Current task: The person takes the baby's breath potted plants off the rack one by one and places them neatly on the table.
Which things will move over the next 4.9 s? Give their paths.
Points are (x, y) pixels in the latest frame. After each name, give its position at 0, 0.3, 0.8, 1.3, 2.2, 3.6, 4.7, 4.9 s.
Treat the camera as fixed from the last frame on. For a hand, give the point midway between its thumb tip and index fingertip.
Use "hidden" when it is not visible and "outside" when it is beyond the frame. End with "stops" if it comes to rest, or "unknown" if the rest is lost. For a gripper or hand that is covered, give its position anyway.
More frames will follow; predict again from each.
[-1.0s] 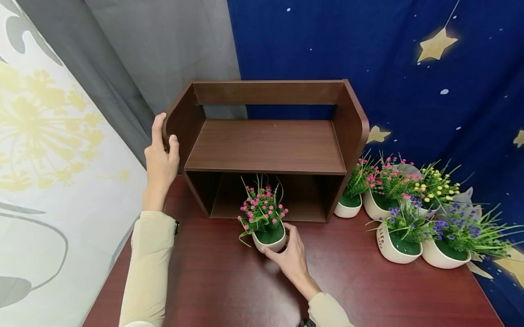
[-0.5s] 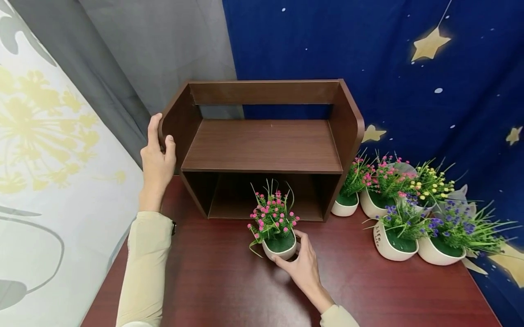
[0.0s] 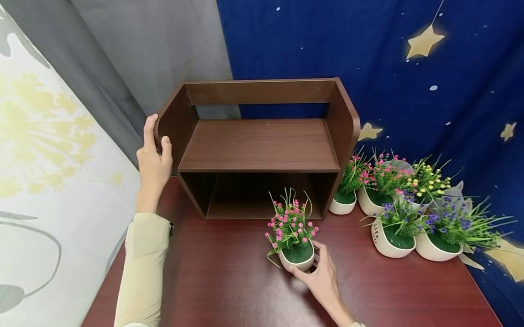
pink baby's breath plant in white pot: (294, 240) (308, 243) (327, 243) (342, 245) (354, 236) (354, 226) stops
right hand: (296, 256) (309, 259) (328, 261) (343, 263) (357, 254) (355, 240) (359, 243) (362, 247)

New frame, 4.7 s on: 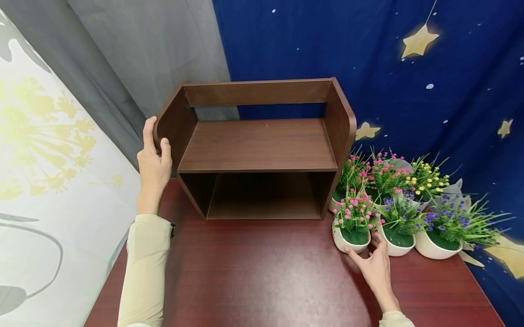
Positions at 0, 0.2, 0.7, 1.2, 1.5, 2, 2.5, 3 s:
right hand: (358, 242) (361, 246) (364, 254) (363, 257) (360, 254) (354, 251) (340, 251) (326, 242)

